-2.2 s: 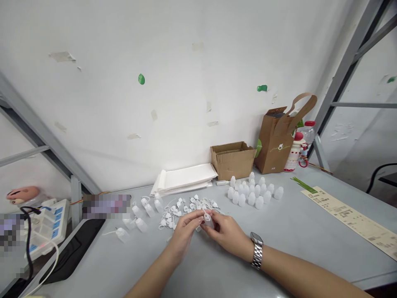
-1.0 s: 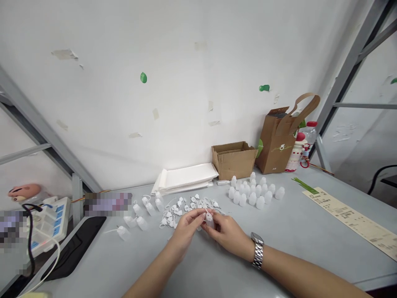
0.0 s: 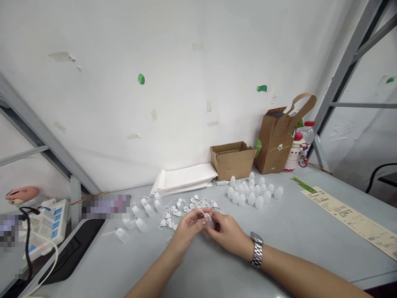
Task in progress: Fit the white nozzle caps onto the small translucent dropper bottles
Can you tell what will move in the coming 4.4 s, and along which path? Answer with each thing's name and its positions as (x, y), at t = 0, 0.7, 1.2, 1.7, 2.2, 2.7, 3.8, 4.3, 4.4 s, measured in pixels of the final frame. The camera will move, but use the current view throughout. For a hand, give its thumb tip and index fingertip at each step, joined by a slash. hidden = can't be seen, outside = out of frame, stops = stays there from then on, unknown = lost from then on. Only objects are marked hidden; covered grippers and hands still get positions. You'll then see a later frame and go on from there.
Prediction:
left hand: (208, 218)/(211, 211) (202, 210)/(210, 209) (201, 212)/(209, 209) (208, 217)/(213, 213) (208, 217)/(212, 214) (207, 217)/(212, 213) (210, 220)/(212, 218) stops

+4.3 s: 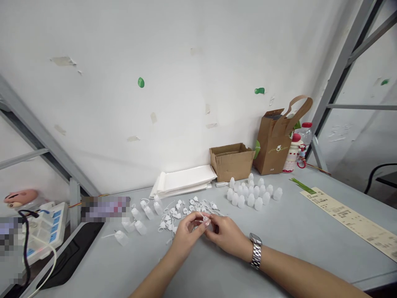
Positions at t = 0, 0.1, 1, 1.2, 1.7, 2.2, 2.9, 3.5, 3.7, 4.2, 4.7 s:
white nozzle cap with tether: (206, 220) (206, 220) (207, 220) (207, 219) (206, 222) (206, 221) (208, 222) (207, 218) (207, 218) (206, 218) (201, 213)
left hand: (209, 221)/(211, 218) (209, 221)/(211, 218) (208, 222)/(212, 216) (207, 222)/(211, 216) (204, 223)/(211, 217) (203, 223)/(211, 218) (206, 219)/(212, 218) (203, 220)/(209, 213) (204, 222)/(210, 213) (210, 224)/(209, 216) (204, 216)/(205, 209)

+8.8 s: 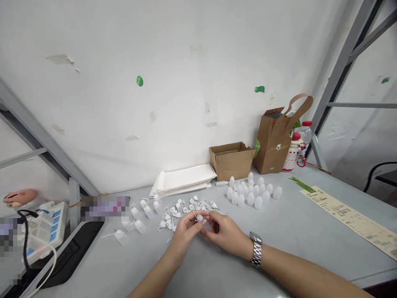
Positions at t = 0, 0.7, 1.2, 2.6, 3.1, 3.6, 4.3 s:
left hand: (205, 219)/(209, 214) (205, 220)/(208, 215) (204, 216)/(206, 212) (204, 215)/(206, 211) (202, 214)/(207, 205) (203, 216)/(208, 209) (202, 219)/(208, 210)

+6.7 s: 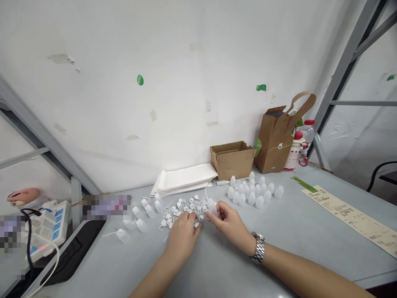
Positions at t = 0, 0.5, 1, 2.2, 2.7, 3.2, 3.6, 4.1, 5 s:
translucent dropper bottle: (212, 207) (209, 211) (203, 225) (207, 217) (203, 217) (207, 218) (202, 217) (201, 213) (205, 213)
white nozzle cap with tether: (210, 200) (205, 203) (200, 215) (199, 214) (199, 213) (199, 216) (198, 215) (198, 211) (199, 211)
left hand: (198, 224)/(199, 222) (199, 212)/(202, 210) (199, 208)/(203, 209) (199, 208)/(198, 207) (197, 208)/(198, 208) (197, 209)/(195, 211) (198, 209)/(196, 211) (195, 208)/(193, 208) (197, 208)/(195, 205)
right hand: (206, 213)/(217, 218) (204, 218)/(214, 222) (199, 235)/(208, 238) (202, 219)/(209, 221) (204, 215)/(205, 228) (202, 223)/(208, 224) (202, 219)/(206, 228) (204, 213)/(207, 217) (203, 214)/(207, 219)

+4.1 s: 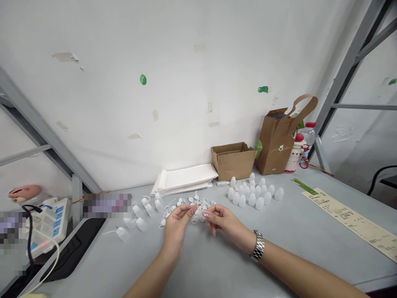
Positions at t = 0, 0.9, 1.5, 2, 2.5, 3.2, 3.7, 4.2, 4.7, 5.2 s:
translucent dropper bottle: (201, 214) (205, 213) (204, 215) (211, 223) (202, 214) (208, 207) (209, 208) (211, 208) (208, 210) (207, 211)
left hand: (195, 208)/(194, 208) (198, 208)/(195, 205) (200, 210)/(196, 204) (204, 215)/(201, 210) (198, 208)/(194, 205) (201, 210)/(198, 215) (200, 211)/(199, 218) (199, 209)/(200, 213) (186, 201)/(190, 195) (187, 202)/(193, 195)
right hand: (205, 213)/(207, 217) (203, 214)/(207, 220) (204, 212)/(207, 219) (207, 209)/(210, 226) (204, 214)/(206, 222) (211, 203)/(209, 218) (212, 203)/(212, 218) (213, 202)/(212, 218) (211, 203)/(212, 221) (210, 206)/(215, 222)

